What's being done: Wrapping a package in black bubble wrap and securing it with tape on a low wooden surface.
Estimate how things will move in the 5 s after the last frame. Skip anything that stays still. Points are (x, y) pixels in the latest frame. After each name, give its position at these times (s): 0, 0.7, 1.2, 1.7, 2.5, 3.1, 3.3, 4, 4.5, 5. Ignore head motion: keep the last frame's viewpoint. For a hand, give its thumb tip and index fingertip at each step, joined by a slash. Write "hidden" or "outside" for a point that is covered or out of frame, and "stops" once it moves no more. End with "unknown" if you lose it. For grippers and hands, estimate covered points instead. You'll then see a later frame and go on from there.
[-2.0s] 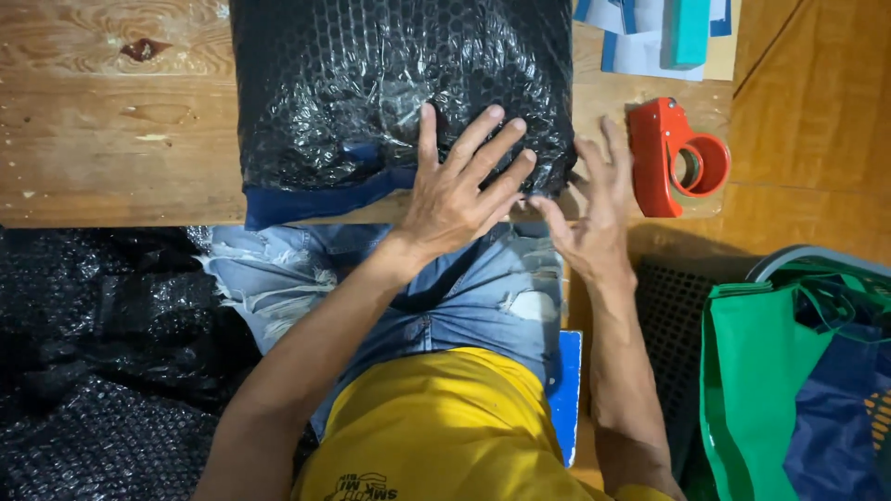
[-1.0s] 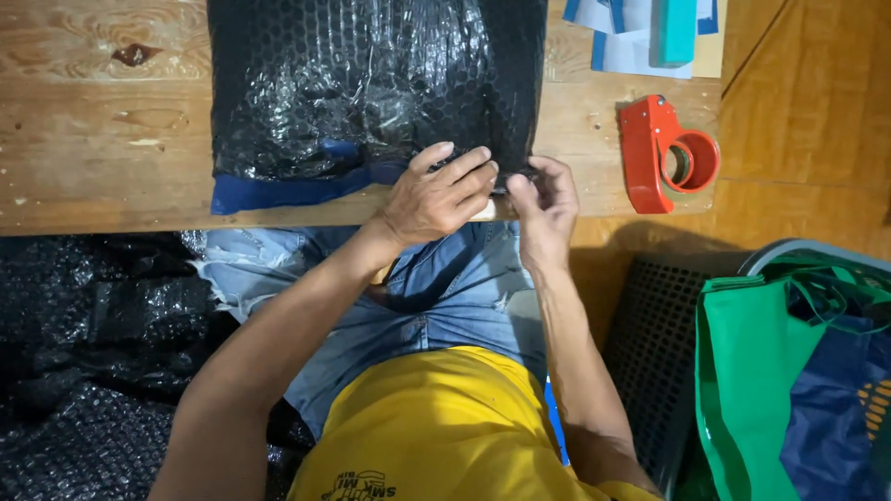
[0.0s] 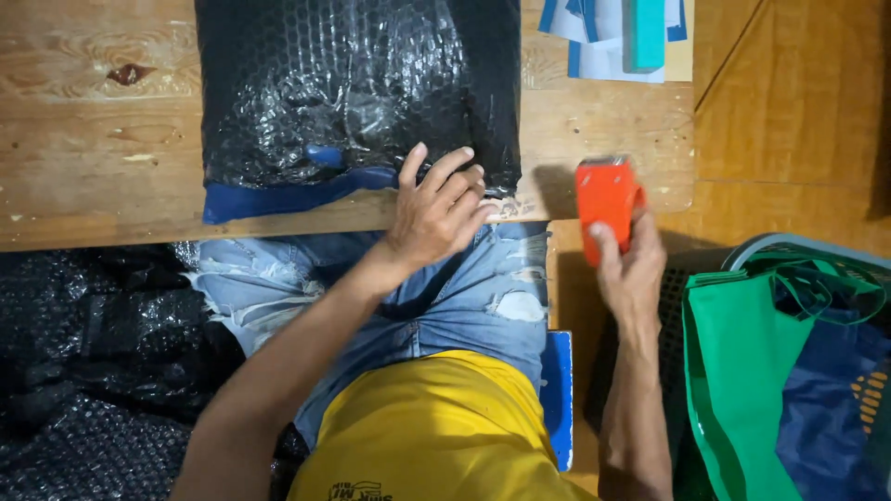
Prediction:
red tape dispenser: (608, 207) (507, 311) (489, 309) (483, 324) (477, 326) (481, 301) (469, 285) (492, 288) (592, 251) (635, 137)
clear tape strip: hidden hidden hidden (448, 267) (432, 264) (461, 282) (476, 297) (498, 303) (527, 279) (479, 249)
left hand: (496, 198)/(483, 186) (483, 252)/(464, 228) (469, 259)/(444, 235) (436, 232)/(410, 213) (408, 220)/(381, 208) (469, 296)/(467, 290) (490, 339)/(507, 328) (514, 358)/(526, 345) (529, 325)/(527, 307) (461, 257)/(436, 210)
right hand: (591, 222)/(614, 214) (504, 333)/(509, 317) (469, 347)/(493, 326) (473, 356)/(496, 340) (469, 353)/(492, 339) (469, 329)/(492, 320) (476, 323)/(488, 313) (482, 314)/(489, 315) (563, 274)/(592, 274) (599, 165)/(636, 159)

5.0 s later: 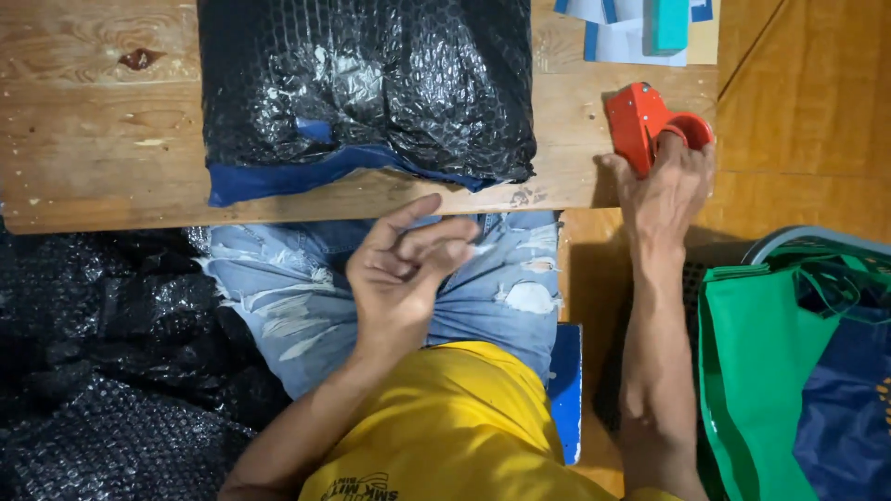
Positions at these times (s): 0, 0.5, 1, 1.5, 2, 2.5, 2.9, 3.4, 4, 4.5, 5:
clear tape strip: (479, 246) (441, 256) (439, 261) (466, 264) (512, 323) (524, 308) (541, 302) (508, 218) (488, 201) (474, 205) (480, 207)
left hand: (460, 255)/(435, 206) (423, 234)/(408, 200) (399, 223)/(377, 201) (436, 244)/(414, 223) (506, 356)/(516, 338) (512, 374)/(531, 360) (535, 401)/(558, 383) (479, 200)/(465, 190) (459, 161)/(448, 176) (472, 150)/(446, 165) (481, 173)/(457, 184)
right hand: (611, 159)/(651, 152) (476, 276)/(469, 222) (468, 289)/(490, 272) (487, 280)/(510, 265) (534, 273)/(478, 287) (518, 266)/(508, 262) (569, 238)/(556, 231) (556, 218)/(555, 223) (499, 182)/(506, 178) (487, 176)/(495, 172) (487, 182)/(504, 193)

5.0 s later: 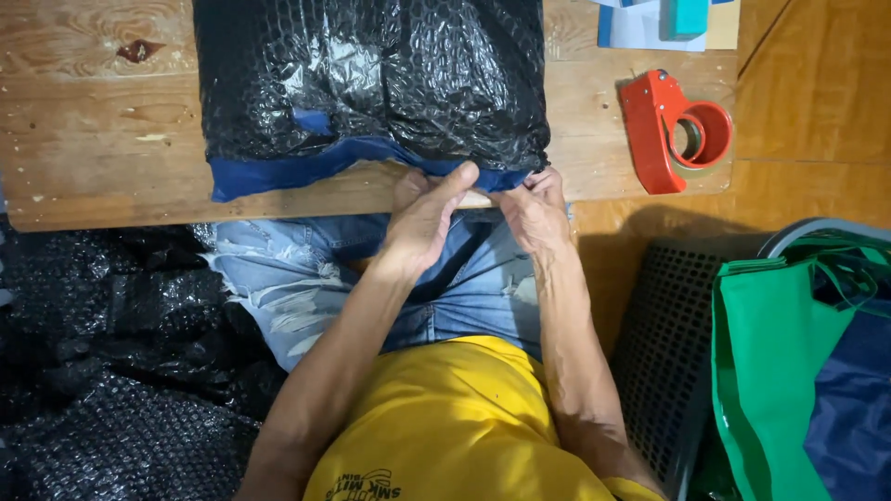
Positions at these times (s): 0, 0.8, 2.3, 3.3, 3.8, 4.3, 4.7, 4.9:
clear tape strip: (483, 198) (489, 199) (483, 216) (487, 215) (494, 209) (485, 206) (487, 197) (485, 180)
left hand: (484, 162)/(460, 174) (476, 180)/(467, 169) (492, 177)/(447, 151) (501, 153)/(501, 160) (488, 174)/(495, 169) (475, 183)/(478, 180) (480, 183)/(475, 183) (477, 177)/(478, 171)
right hand: (491, 171)/(508, 183) (505, 189)/(574, 135) (484, 240)/(494, 230) (490, 239)/(495, 235) (494, 235)/(500, 231) (483, 235)/(492, 226) (491, 199)/(521, 164) (498, 167)/(498, 166)

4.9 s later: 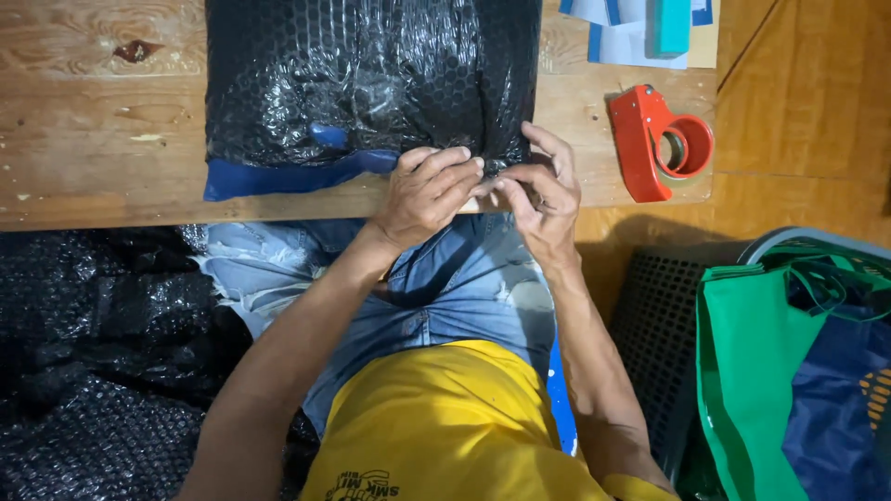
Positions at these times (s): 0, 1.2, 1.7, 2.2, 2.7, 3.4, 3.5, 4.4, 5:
black bubble-wrapped package: (373, 92) (373, 86) (380, 88) (377, 86) (378, 89) (374, 89) (387, 89) (482, 79) (477, 74)
clear tape strip: (487, 186) (494, 136) (495, 146) hidden hidden hidden hidden hidden hidden
left hand: (479, 183)/(480, 178) (494, 116)/(457, 119) (497, 119)/(461, 122) (492, 129)/(466, 126) (472, 157)/(489, 127) (455, 170)/(441, 129) (387, 144)/(338, 100) (366, 213)/(338, 161) (356, 189)/(342, 171)
right hand: (499, 175)/(500, 174) (510, 118)/(521, 135) (469, 147)/(527, 132) (499, 143)/(521, 134) (485, 168)/(526, 123) (489, 128)/(538, 106) (501, 122)/(552, 91) (381, 201)/(396, 143) (374, 162)/(394, 135)

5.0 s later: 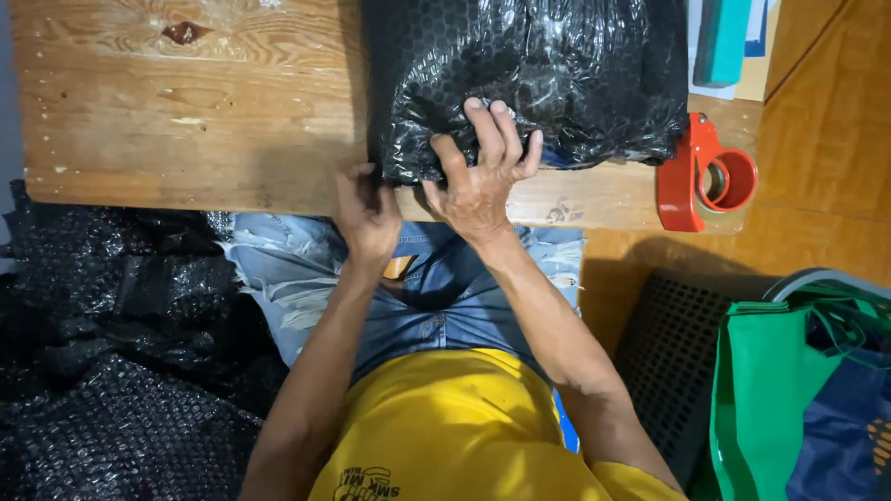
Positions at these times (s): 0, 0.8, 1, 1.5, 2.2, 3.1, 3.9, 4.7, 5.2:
black bubble-wrapped package: (526, 84) (513, 89) (512, 92) stops
red tape dispenser: (699, 173) (699, 173) (688, 156) (659, 236) (497, 311) (471, 316) (473, 319) (460, 284) (466, 282)
clear tape strip: hidden hidden hidden hidden hidden (438, 266) (413, 263) (465, 296) (471, 295)
left hand: (386, 187)/(375, 168) (383, 177)/(375, 167) (385, 180)/(375, 172) (404, 214)/(359, 203) (483, 260)/(475, 242) (429, 235)/(416, 224) (366, 209)/(346, 206) (492, 332)/(510, 322) (496, 341)/(512, 328)
right hand: (413, 163)/(434, 137) (462, 194)/(467, 158) (629, 164)/(690, 151) (638, 251)/(657, 258) (494, 330)/(500, 316) (461, 350)/(485, 329) (468, 339)/(488, 322) (472, 318)/(478, 304) (474, 315)/(482, 308)

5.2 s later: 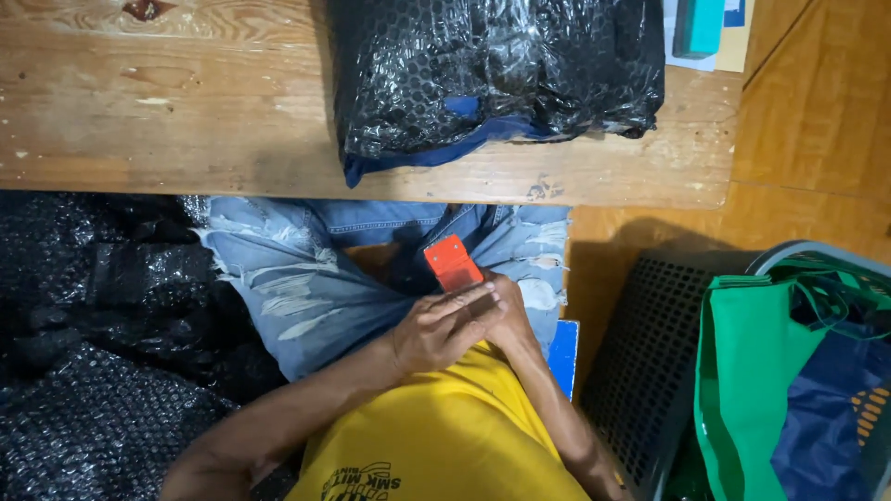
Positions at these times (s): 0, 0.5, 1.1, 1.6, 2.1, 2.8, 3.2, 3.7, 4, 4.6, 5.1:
red tape dispenser: (455, 266) (480, 276) (703, 134) (689, 141) stops
clear tape strip: (461, 277) (495, 300) (439, 242) (454, 245) (435, 232) (418, 269) (412, 248) (399, 165) (401, 166) (402, 158) (408, 173)
left hand: (487, 322)/(503, 309) (516, 346)/(517, 321) (399, 241)/(392, 190) (415, 265)/(393, 217) (354, 242)/(379, 206) (391, 231)/(354, 187) (390, 196)/(360, 137) (398, 122)/(396, 78) (399, 126)/(397, 89) (387, 100)/(303, 16) (403, 149)/(320, 50)
right hand: (463, 300)/(471, 293) (470, 319)/(484, 307) (661, 158)/(709, 155) (524, 235)/(502, 245) (463, 234)/(444, 209) (445, 303)/(451, 285) (439, 280)/(448, 261) (420, 226)/(425, 210) (419, 224)/(427, 206) (418, 213)/(427, 197) (418, 221)/(432, 203)

